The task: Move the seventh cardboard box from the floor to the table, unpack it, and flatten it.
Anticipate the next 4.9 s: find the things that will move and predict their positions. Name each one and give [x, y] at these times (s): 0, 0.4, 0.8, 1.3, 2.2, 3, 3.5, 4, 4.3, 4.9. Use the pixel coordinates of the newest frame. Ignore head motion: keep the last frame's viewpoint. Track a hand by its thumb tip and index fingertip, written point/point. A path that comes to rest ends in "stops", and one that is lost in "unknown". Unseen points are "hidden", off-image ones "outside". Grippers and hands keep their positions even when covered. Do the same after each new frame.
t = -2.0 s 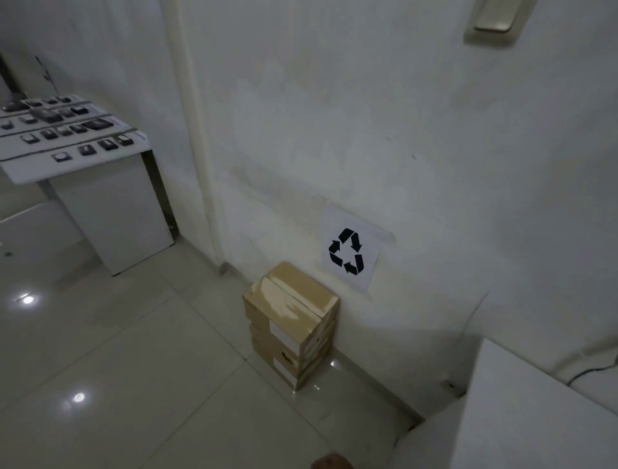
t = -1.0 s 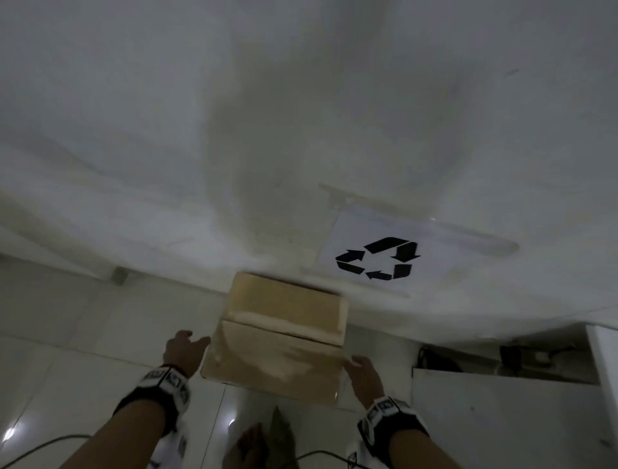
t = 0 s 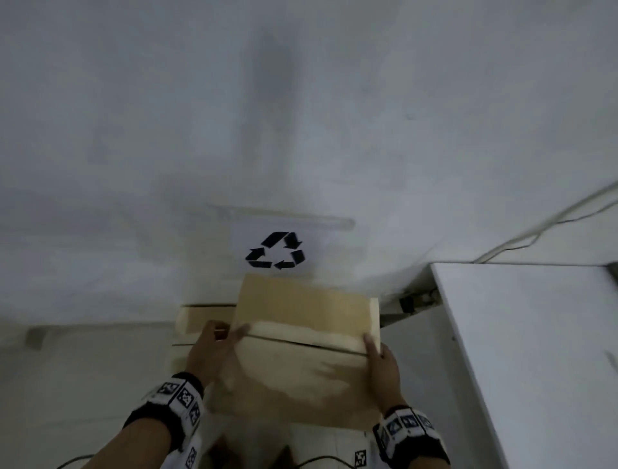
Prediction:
brown PICO cardboard box: [299, 350] [442, 341] outside outside [602, 357] outside outside outside outside [617, 376]
left hand: [247, 324]/[232, 331] [401, 316]/[389, 307] [611, 346]/[569, 334] [610, 392]/[573, 367] [578, 341]/[555, 328] outside/[592, 354] outside/[593, 359] outside/[588, 357] [614, 361]/[585, 354] [611, 359]/[578, 350]
right hand: [365, 336]/[362, 342] [534, 358]/[525, 351] outside outside outside outside outside outside outside outside

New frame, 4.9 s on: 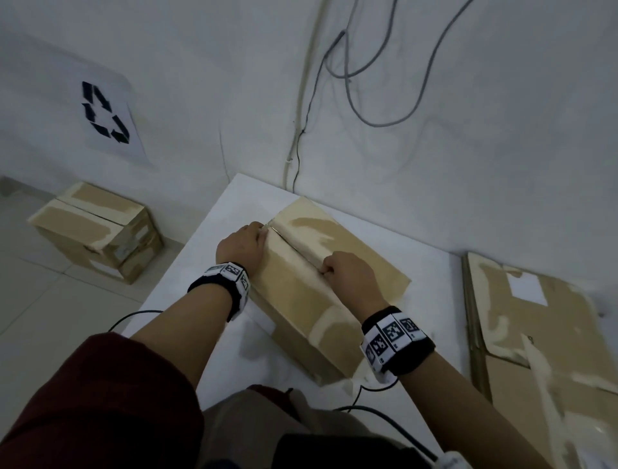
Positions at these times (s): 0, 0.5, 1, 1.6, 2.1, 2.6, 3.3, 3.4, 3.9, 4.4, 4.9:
brown PICO cardboard box: [319, 288] [316, 288] [310, 285] [309, 283] [309, 284] [293, 259] [290, 254] [291, 254] [292, 253] [292, 252] [295, 247]
green utility knife: [325, 270] [389, 327] [406, 333] [397, 333] [415, 348] [374, 329] [357, 324] [357, 322] [352, 317] [356, 306] [409, 309]
left hand: [263, 227]/[260, 228] [263, 227]/[258, 231] [372, 327]/[361, 311] [373, 313]/[363, 311] [379, 333]/[364, 312] [338, 293]/[330, 270] [329, 285]/[313, 271] [335, 281]/[311, 269] [335, 277]/[326, 276] [335, 277]/[325, 272] [339, 264]/[314, 245]
right hand: [329, 269]/[325, 275] [395, 323]/[386, 323] [391, 325]/[385, 325] [394, 335]/[388, 332] [408, 334]/[410, 339] [367, 321]/[363, 316] [343, 311]/[340, 312] [343, 309]/[341, 311] [340, 307]/[340, 314] [346, 295]/[348, 305] [404, 300]/[404, 299]

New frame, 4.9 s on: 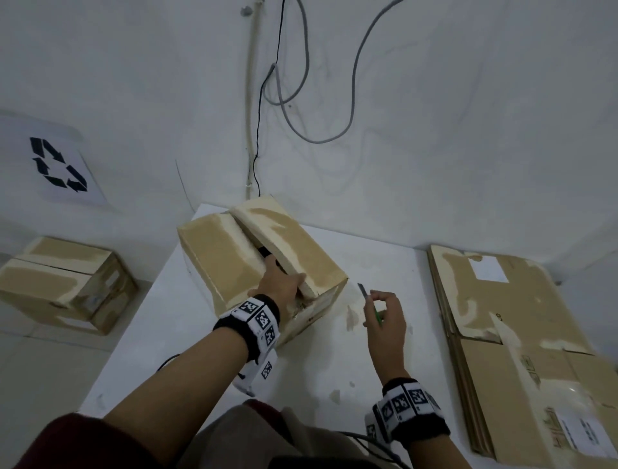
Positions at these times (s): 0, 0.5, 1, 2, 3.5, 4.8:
brown PICO cardboard box: [262, 266] [280, 302] [273, 305] [272, 287] [278, 284] [278, 288]
green utility knife: [372, 306] [363, 291] [347, 284] [375, 292] [365, 272] [363, 262]
left hand: [306, 275]/[280, 261] [267, 296]/[259, 291] [324, 331]/[312, 288] [321, 310]/[316, 270] [322, 259]/[323, 260] [322, 252]/[321, 249]
right hand: [370, 298]/[369, 298] [367, 291]/[366, 294] [350, 281]/[348, 284] [367, 296]/[362, 299] [349, 267]/[355, 271] [353, 262]/[357, 268]

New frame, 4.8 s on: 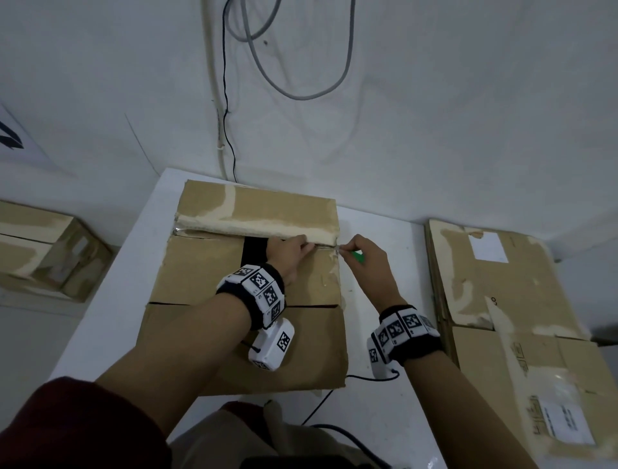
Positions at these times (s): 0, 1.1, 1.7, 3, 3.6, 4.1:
brown PICO cardboard box: [253, 280] [266, 274] [257, 290] [258, 275] [249, 269] [277, 265]
green utility knife: [353, 254] [361, 315] hidden hidden hidden hidden
left hand: [307, 237]/[305, 235] [298, 184]/[292, 165] [265, 223]/[248, 188] [178, 263]/[180, 248] [171, 258]/[189, 275] [294, 252]/[287, 210]
right hand: [342, 250]/[346, 257] [363, 290]/[357, 283] [275, 245]/[320, 203] [279, 360]/[307, 340] [291, 269]/[304, 268] [315, 250]/[315, 260]

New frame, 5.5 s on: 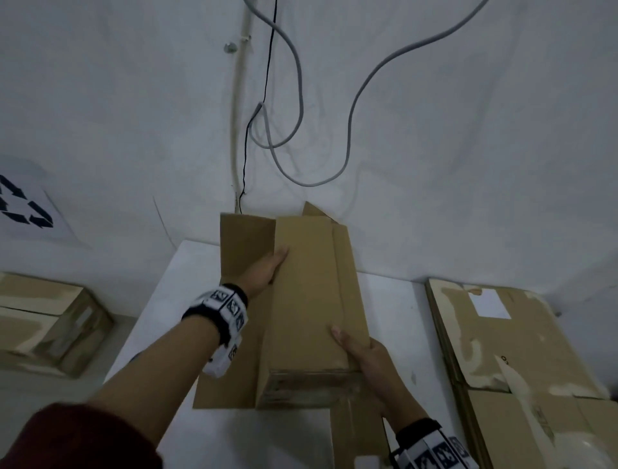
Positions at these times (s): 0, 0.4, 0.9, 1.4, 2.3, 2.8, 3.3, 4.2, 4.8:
brown PICO cardboard box: [295, 314] [283, 320] [283, 332] [283, 340] [290, 348] [280, 342] [269, 358] [261, 364] [262, 362]
left hand: [288, 241]/[296, 249] [226, 324]/[222, 365] [263, 329]/[254, 354] [218, 358]/[218, 361] [233, 351]/[222, 347] [236, 304]/[230, 325] [226, 331]/[221, 335] [244, 441]/[238, 402] [251, 382]/[248, 360]
right hand: [333, 334]/[333, 330] [332, 329]/[335, 324] [347, 314]/[344, 310] [336, 374]/[341, 353] [340, 368]/[343, 359] [315, 309]/[330, 306] [313, 336]/[332, 339] [282, 427]/[294, 387] [286, 377]/[295, 350]

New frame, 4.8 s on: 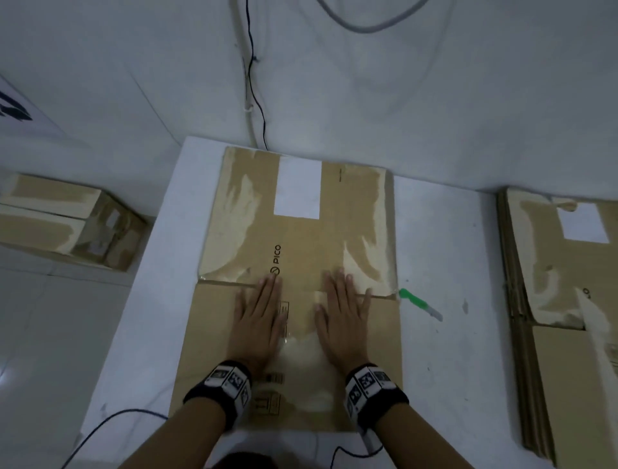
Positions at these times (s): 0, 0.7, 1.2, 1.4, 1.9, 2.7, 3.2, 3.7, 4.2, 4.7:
brown PICO cardboard box: [293, 288] [295, 285] [298, 291] [296, 289] [297, 289] [291, 296] [293, 296] [290, 339] [328, 369] [570, 365]
left hand: [282, 311]/[277, 284] [294, 222]/[288, 202] [296, 186]/[286, 165] [277, 204]/[269, 183] [251, 259]/[239, 232] [233, 297]/[208, 274] [235, 296]/[210, 275] [218, 299]/[194, 299] [231, 320]/[231, 315] [473, 300]/[467, 297]
right hand: [321, 305]/[330, 276] [319, 226]/[331, 205] [321, 189]/[334, 171] [338, 212]/[351, 193] [358, 271]/[366, 245] [371, 311]/[385, 290] [370, 311]/[383, 290] [394, 332]/[398, 330] [454, 368]/[460, 353] outside

